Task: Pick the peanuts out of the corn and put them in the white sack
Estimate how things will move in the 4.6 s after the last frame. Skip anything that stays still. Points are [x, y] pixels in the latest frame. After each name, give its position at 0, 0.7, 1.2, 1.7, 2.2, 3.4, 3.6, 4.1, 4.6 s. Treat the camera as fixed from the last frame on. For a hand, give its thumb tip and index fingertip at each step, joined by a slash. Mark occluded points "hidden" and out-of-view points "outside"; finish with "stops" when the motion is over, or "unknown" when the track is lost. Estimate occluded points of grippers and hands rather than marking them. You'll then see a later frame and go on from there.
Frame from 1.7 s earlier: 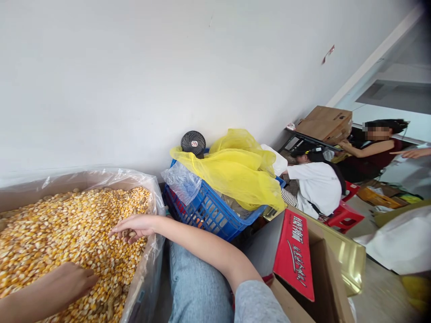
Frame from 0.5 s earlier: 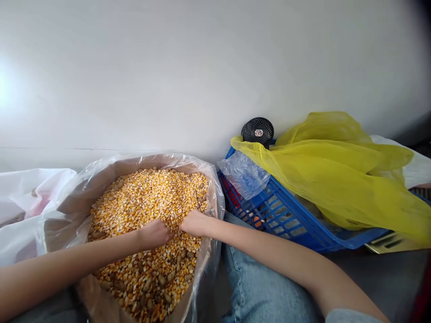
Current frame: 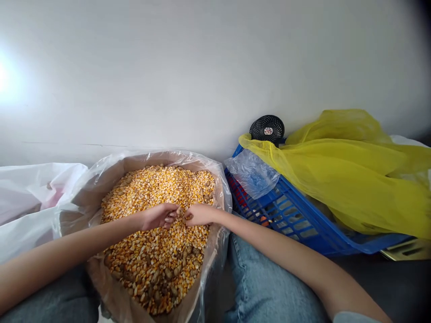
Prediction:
handful of peanuts: hidden hidden [210, 190] [215, 184] [220, 178] [217, 182] [216, 177] [215, 180] [218, 184]
handful of peanuts: [172, 214] [177, 219] [180, 222] [174, 212] hidden hidden hidden hidden [138, 146]
left hand: [179, 209]/[176, 214] [191, 255]/[188, 249] [189, 215]/[186, 228] [184, 200]/[179, 213] [202, 189]/[203, 191] [193, 175]/[193, 177] [192, 175]/[191, 177] [194, 175]/[193, 176] [137, 150]/[136, 151]
right hand: [188, 224]/[190, 224] [191, 193]/[193, 195] [202, 178]/[206, 188] unknown

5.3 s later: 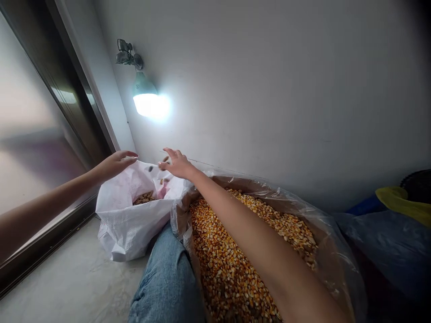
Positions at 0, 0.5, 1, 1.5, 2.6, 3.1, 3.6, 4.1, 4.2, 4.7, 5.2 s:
left hand: [137, 159]/[138, 158] [203, 197]/[203, 190] [221, 192]/[218, 190] [220, 189]/[216, 186] [231, 188]/[235, 191] [231, 186]/[237, 190] [243, 206]/[247, 203] [226, 199]/[228, 193] [228, 199]/[227, 193] [246, 220]/[250, 206] [238, 209]/[237, 195]

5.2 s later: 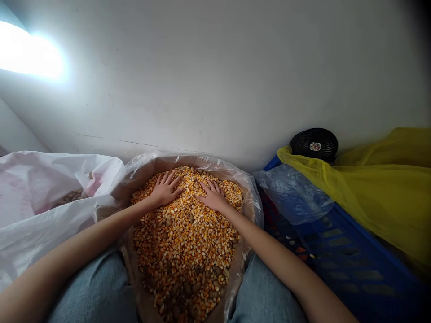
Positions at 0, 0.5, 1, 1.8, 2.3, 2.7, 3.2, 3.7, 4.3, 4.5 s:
left hand: [182, 189]/[182, 175] [184, 190]/[185, 178] [186, 193]/[187, 180] [168, 172]/[167, 166] [162, 180]/[162, 180] [164, 175]/[160, 177] [164, 172]/[164, 174] [165, 173]/[165, 174] [165, 168]/[165, 173] [177, 177]/[174, 178]
right hand: [197, 195]/[202, 181] [194, 193]/[194, 181] [194, 196]/[193, 182] [219, 173]/[211, 171] [214, 176]/[211, 182] [211, 191]/[210, 190] [209, 188]/[211, 191] [219, 174]/[215, 177] [196, 190]/[194, 187] [199, 183]/[200, 185]

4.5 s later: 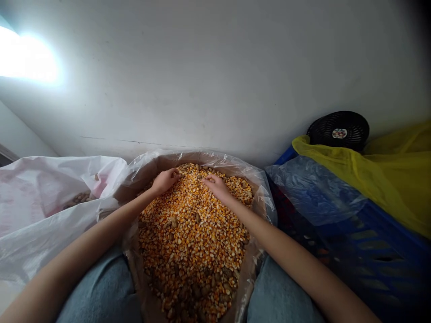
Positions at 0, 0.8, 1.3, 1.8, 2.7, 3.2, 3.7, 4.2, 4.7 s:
handful of peanuts: hidden hidden [208, 177] [216, 177] [206, 168] [201, 163] [203, 163] [206, 164] [208, 164]
left hand: [181, 176]/[178, 176] [183, 180]/[182, 180] [174, 170]/[174, 174] [168, 169]/[168, 170] [164, 162]/[164, 165] [154, 156]/[159, 161] [166, 178]/[169, 176] [167, 177]/[167, 177] [164, 165]/[166, 167]
right hand: [204, 180]/[205, 183] [199, 179]/[198, 177] [203, 180]/[205, 180] [215, 166]/[214, 174] [196, 166]/[199, 169] [200, 153]/[198, 159] [187, 170]/[187, 169] [187, 169]/[189, 171] [206, 156]/[205, 158]

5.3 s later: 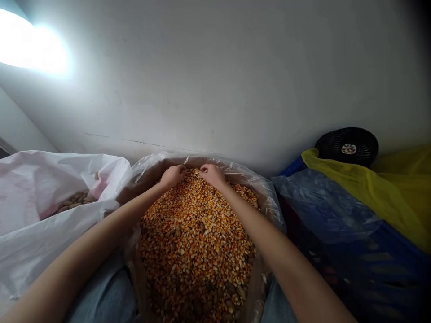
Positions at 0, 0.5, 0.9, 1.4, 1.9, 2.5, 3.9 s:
handful of peanuts: [169, 175] [170, 172] [172, 169] [171, 171] [174, 171] [178, 171] hidden
left hand: [188, 173]/[187, 175] [190, 175]/[188, 176] [177, 162]/[176, 164] [173, 159]/[176, 168] [197, 180]/[197, 177] [182, 165]/[183, 167] [185, 165]/[185, 168]
right hand: [201, 172]/[203, 174] [199, 175]/[200, 175] [221, 159]/[217, 160] [218, 161]/[214, 168] [208, 173]/[211, 177] [214, 162]/[210, 166] [207, 163]/[207, 168]

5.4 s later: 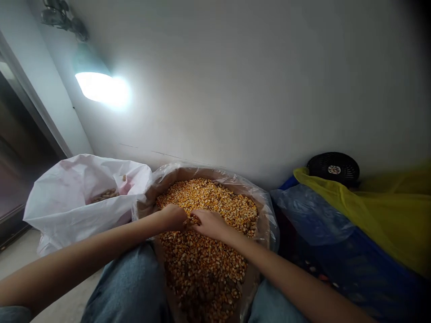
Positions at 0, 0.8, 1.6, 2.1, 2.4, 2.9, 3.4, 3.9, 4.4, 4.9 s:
handful of peanuts: hidden hidden [186, 218] [191, 216] [193, 215] [197, 213] [193, 218] [188, 220] [186, 221] [191, 221]
left hand: [184, 227]/[182, 225] [193, 220]/[191, 223] [197, 211]/[192, 216] [199, 217]/[199, 220] [202, 227]/[201, 226] [204, 220]/[201, 218] [201, 226]/[196, 226] [195, 213]/[201, 217] [194, 220]/[201, 217] [192, 230]/[202, 223]
right hand: [193, 227]/[191, 218] [213, 206]/[212, 211] [207, 220]/[208, 220] [212, 212]/[214, 212] [212, 212]/[211, 211] [217, 202]/[217, 207] [213, 207]/[216, 214] [214, 206]/[211, 213] stops

